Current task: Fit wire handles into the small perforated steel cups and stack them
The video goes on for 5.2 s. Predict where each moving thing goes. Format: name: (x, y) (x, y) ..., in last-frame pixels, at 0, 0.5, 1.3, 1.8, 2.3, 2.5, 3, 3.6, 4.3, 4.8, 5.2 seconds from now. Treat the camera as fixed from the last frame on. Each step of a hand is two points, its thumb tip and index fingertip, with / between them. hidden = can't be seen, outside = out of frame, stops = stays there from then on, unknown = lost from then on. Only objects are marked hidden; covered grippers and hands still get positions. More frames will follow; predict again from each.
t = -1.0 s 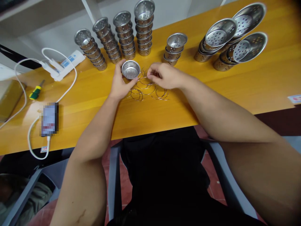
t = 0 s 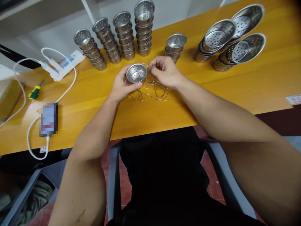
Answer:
small perforated steel cup: (136, 73) (142, 82) (139, 78) (139, 79) (139, 78) (140, 78) (140, 79) (135, 78) (134, 78) (134, 76) (132, 75)
thin curved wire handle: (147, 67) (147, 65) (146, 60) (142, 69) (143, 72) (142, 73) (141, 75) (137, 78) (136, 78) (135, 76) (133, 75)
left hand: (138, 90)/(136, 67) (144, 99)/(144, 74) (142, 92)/(140, 72) (143, 91)/(140, 73) (143, 92)/(141, 71) (144, 91)/(141, 69) (147, 92)/(141, 71) (143, 88)/(139, 73) (145, 87)/(138, 71) (142, 87)/(136, 69) (141, 84)/(133, 67)
right hand: (140, 70)/(148, 71) (138, 74)/(142, 74) (143, 62)/(146, 64) (138, 70)/(142, 72) (138, 72)/(142, 71) (138, 75)/(143, 74) (140, 76)/(141, 76) (138, 82)/(143, 77) (135, 87)/(142, 81) (135, 82)/(140, 71) (137, 82)/(138, 68)

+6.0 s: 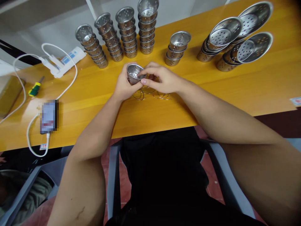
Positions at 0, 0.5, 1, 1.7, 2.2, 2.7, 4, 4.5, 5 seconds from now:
small perforated steel cup: (135, 73) (140, 75) (161, 54) (183, 33) (208, 12) stops
left hand: (144, 84)/(137, 65) (145, 90)/(138, 62) (144, 84)/(138, 64) (144, 84)/(141, 67) (146, 84)/(142, 67) (146, 85)/(141, 69) stops
right hand: (137, 88)/(139, 80) (139, 90)/(135, 61) unknown

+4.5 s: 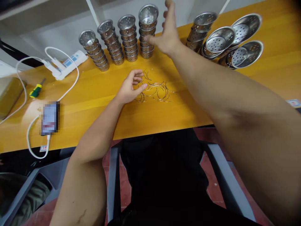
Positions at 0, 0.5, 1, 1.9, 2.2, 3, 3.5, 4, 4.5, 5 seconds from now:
short stack of perforated steel cups: (147, 32) (152, 33) (148, 46) (137, 76) (138, 78) (120, 73) (107, 70) stops
small perforated steel cup: (148, 16) (154, 18) (157, 25) (147, 67) (147, 71) (163, 52) (155, 60) (139, 74) (134, 73) (134, 73)
left hand: (144, 87)/(142, 73) (145, 87)/(142, 73) (140, 82)/(130, 62) (148, 88)/(138, 67) (149, 86)/(140, 70) unknown
right hand: (151, 43)/(163, 4) (149, 38)/(155, 16) (133, 50)/(143, 27) (139, 77)/(140, 62) (139, 82)/(138, 65) (150, 61)/(155, 42) (144, 74)/(151, 42) (139, 86)/(137, 53) (161, 87)/(159, 86) (158, 85)/(155, 85)

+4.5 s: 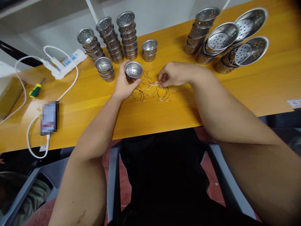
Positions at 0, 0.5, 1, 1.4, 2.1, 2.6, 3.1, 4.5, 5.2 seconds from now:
small perforated steel cup: (134, 72) (134, 72) (130, 70) (130, 71) (133, 73) (139, 76) (140, 78) (137, 77) (137, 76)
thin curved wire handle: hidden (153, 83) (151, 73) (150, 68) (146, 65) (143, 70) (142, 74) (138, 77) (137, 78)
left hand: (140, 81)/(129, 61) (140, 81)/(129, 60) (139, 77)/(128, 58) (137, 78)/(128, 62) (138, 85)/(131, 66) (144, 90)/(138, 69) (147, 93)/(141, 70) (146, 88)/(140, 71) (147, 87)/(140, 71)
right hand: (162, 86)/(159, 85) (158, 84)/(155, 84) (153, 79)/(150, 74) (146, 71)/(149, 68) (136, 67)/(140, 64) (137, 71)/(141, 72) (136, 75)/(139, 73) (133, 77)/(146, 74) (134, 79)/(143, 74)

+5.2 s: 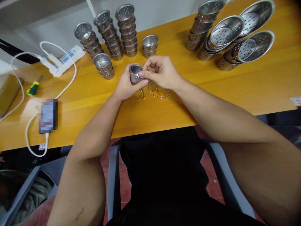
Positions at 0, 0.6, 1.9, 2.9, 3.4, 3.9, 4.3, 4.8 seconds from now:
short stack of perforated steel cups: (104, 67) (104, 67) (104, 67) (103, 65) (104, 65) (111, 69) stops
small perforated steel cup: (136, 73) (134, 71) (145, 63) (175, 51) stops
small perforated steel cup: (102, 62) (102, 62) (102, 62) (102, 61) (103, 61) (107, 60) (103, 56) (135, 65)
left hand: (146, 85)/(140, 69) (142, 81)/(134, 62) (146, 87)/(139, 61) (108, 64)/(97, 51) (123, 68)/(113, 76) (111, 62)/(102, 52) (111, 59)/(97, 50) (141, 78)/(131, 56)
right hand: (133, 76)/(143, 71) (135, 84)/(136, 77) (138, 76)/(144, 59) (168, 60)/(182, 41) (145, 72)/(142, 59) (142, 83)/(139, 76) (155, 85)/(154, 80) (158, 85)/(155, 85)

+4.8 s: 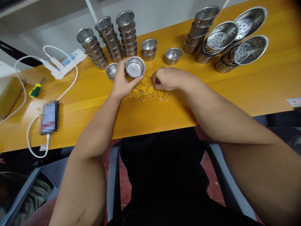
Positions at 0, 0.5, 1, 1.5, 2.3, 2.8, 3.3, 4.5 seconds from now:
small perforated steel cup: (135, 68) (133, 67) (131, 68) (132, 70) (138, 74) (140, 76) (141, 77) (136, 76)
thin curved wire handle: hidden (149, 75) (147, 71) (146, 70) (144, 68) (143, 71) (142, 75) (139, 76)
left hand: (141, 81)/(132, 59) (140, 80)/(130, 58) (130, 73)/(130, 57) (135, 83)/(129, 62) (139, 85)/(137, 67) (141, 88)/(140, 69) (148, 93)/(142, 69) (144, 87)/(140, 71)
right hand: (158, 87)/(155, 87) (149, 79)/(149, 77) (141, 66)/(146, 68) (140, 67)/(147, 69) (140, 70)/(146, 71) (138, 72)/(145, 73) (135, 74)/(142, 71) (135, 78)/(144, 75)

